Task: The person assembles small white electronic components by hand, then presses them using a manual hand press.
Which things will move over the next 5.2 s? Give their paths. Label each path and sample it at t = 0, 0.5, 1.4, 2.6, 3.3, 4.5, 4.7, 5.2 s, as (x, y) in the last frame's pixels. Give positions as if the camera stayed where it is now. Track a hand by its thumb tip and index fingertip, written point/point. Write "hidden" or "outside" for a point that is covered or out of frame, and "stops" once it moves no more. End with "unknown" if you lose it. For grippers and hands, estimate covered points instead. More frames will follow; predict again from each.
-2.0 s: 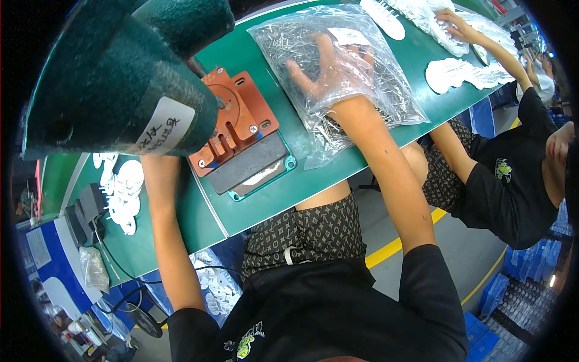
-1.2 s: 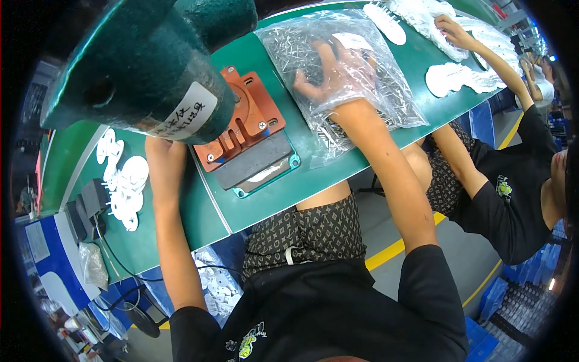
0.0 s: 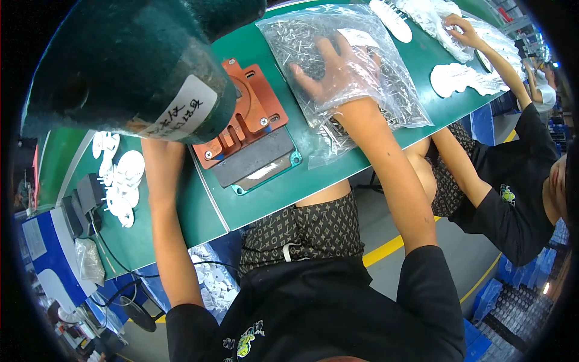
white plastic disc: hidden hidden (167, 128) (167, 122) (174, 114) (161, 126) hidden hidden
left hand: (177, 127)/(177, 116) (176, 124)/(175, 113) (180, 120)/(171, 107) (181, 114)/(172, 101) (184, 112)/(174, 96) (175, 111)/(168, 110) (168, 116)/(164, 112) (183, 122)/(180, 109)
right hand: (298, 68)/(318, 40) (295, 65)/(320, 44) (298, 64)/(322, 51) (300, 60)/(322, 51) (313, 56)/(331, 56) (419, 150)/(394, 122) (411, 149)/(387, 122) (354, 148)/(362, 136)

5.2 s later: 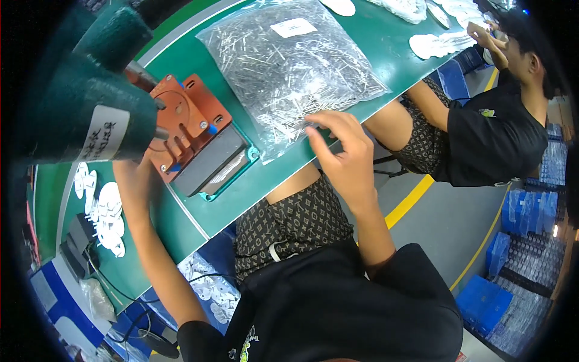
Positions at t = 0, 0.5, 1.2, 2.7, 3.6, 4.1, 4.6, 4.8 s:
white plastic disc: hidden hidden (138, 158) (269, 179) (280, 177) stops
thin metal pin: hidden hidden (328, 140) (310, 162) (285, 183) (283, 182) (282, 185) hidden
left hand: (148, 147)/(143, 135) (140, 144)/(139, 141) (152, 144)/(143, 136) (285, 202)/(280, 178) (292, 198)/(285, 174) (292, 196)/(283, 173) (290, 198)/(284, 174) (286, 197)/(281, 174)
right hand: (311, 133)/(315, 119) (285, 130)/(287, 123) (329, 159)/(328, 137) (321, 183)/(308, 169) (291, 186)/(290, 179) (290, 187)/(289, 178) (290, 187)/(289, 180) (286, 192)/(284, 182)

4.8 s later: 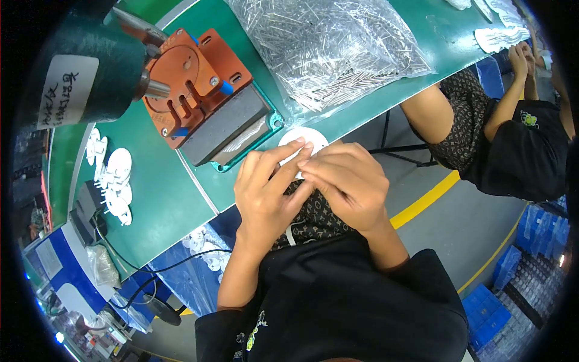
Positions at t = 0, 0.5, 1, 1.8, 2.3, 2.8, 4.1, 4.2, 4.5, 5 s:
green manual hand press: (89, 71) (89, 71) (89, 71) (89, 71) outside hidden (77, 85) stops
white plastic disc: (303, 150) (199, 175) (168, 100) (208, 77) (231, 61) (179, 85) outside outside outside outside
white plastic disc: hidden hidden hidden hidden hidden hidden (118, 175) (118, 175) (121, 198) (118, 176)
left hand: (310, 176)/(308, 150) (237, 194)/(211, 176) (200, 121)/(177, 87) (231, 96)/(189, 64) (235, 102)/(182, 51) (194, 104)/(171, 88) (134, 184)/(107, 181) (131, 187)/(105, 181) (122, 188)/(106, 182) (115, 190)/(104, 188)
right hand: (312, 170)/(311, 160) (319, 184)/(320, 164) (307, 175)/(318, 146) unknown

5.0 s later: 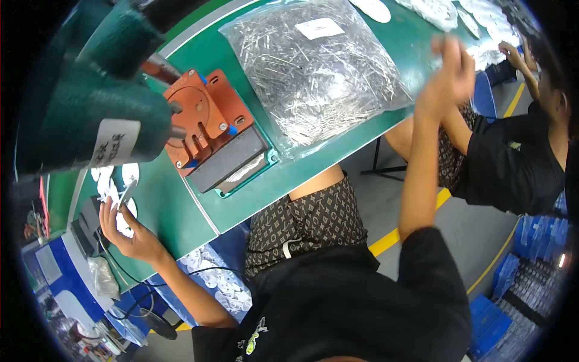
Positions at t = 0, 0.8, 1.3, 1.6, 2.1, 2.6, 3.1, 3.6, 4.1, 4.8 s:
green manual hand press: (104, 113) (104, 113) (104, 113) (104, 113) (104, 113) (104, 113) (104, 113) (104, 113) (104, 113) (184, 37)
white plastic disc: (127, 195) (209, 199) (220, 217) (224, 224) (223, 223) (222, 222) (191, 219) (191, 203) (200, 121) (211, 119)
thin metal pin: hidden hidden (294, 188) (244, 202) (236, 202) (231, 205) hidden hidden hidden hidden
left hand: (122, 207)/(112, 204) (223, 200)/(184, 173) (241, 223)/(216, 193) (243, 233)/(225, 199) unknown
right hand: (444, 43)/(435, 40) (333, 123)/(338, 119) (312, 193)/(305, 183) (258, 200)/(252, 190) (247, 197)/(243, 190) (240, 203)/(238, 200) (254, 198)/(244, 190) (253, 203)/(244, 195) (251, 204)/(241, 198) unknown

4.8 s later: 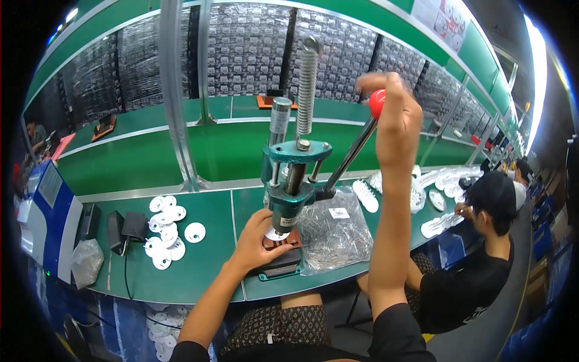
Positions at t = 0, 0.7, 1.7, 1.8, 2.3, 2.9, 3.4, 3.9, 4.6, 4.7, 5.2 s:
green manual hand press: (291, 192) (294, 191) (277, 203) (277, 203) (277, 203) (277, 203) (277, 203) (274, 203) (264, 177) (257, 168) (265, 204)
white plastic disc: (277, 232) (291, 223) (269, 258) (273, 279) (383, 225) (371, 209) stops
left hand: (290, 249)/(281, 221) (296, 237)/(292, 206) (277, 272)/(271, 250) (279, 292)/(272, 271) (219, 259)/(213, 248) (206, 247)/(206, 236) (216, 250)/(216, 239) (271, 280)/(245, 232) (275, 236)/(247, 211) (269, 225)/(242, 202) (228, 245)/(219, 221)
right hand: (394, 88)/(388, 80) (447, 164)/(419, 169) (293, 285)/(309, 280) (275, 293)/(292, 286) (363, 233)/(381, 224) (363, 216)/(373, 209) (369, 213)/(377, 206) (257, 273)/(284, 224) (262, 234)/(273, 205) (260, 224)/(269, 195) (304, 267)/(313, 251)

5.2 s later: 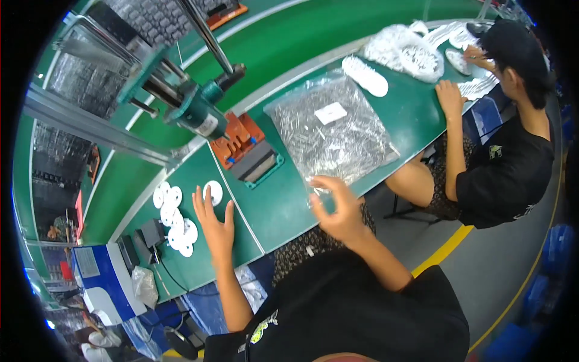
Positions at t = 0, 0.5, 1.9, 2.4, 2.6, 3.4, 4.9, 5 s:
green manual hand press: (192, 107) (192, 107) (192, 107) (192, 107) (192, 107) (192, 107) (213, 97) (202, 106)
white plastic disc: (213, 193) (229, 193) (255, 204) (256, 205) (256, 206) (220, 166) (210, 147) (208, 148)
thin metal pin: hidden hidden (308, 207) (285, 210) (284, 211) hidden hidden hidden
left hand: (231, 201)/(210, 184) (222, 206)/(223, 204) (286, 221)/(271, 205) (287, 220)/(275, 205) (287, 219)/(275, 204) (258, 188)/(247, 173) (253, 146)/(223, 124) (253, 148)/(224, 126)
right hand: (310, 198)/(312, 177) (329, 184)/(332, 179) (309, 209)/(302, 201) (289, 207)/(288, 201) (288, 207)/(286, 202) (300, 218)/(295, 208) (366, 183)/(342, 175) (357, 144)/(319, 136)

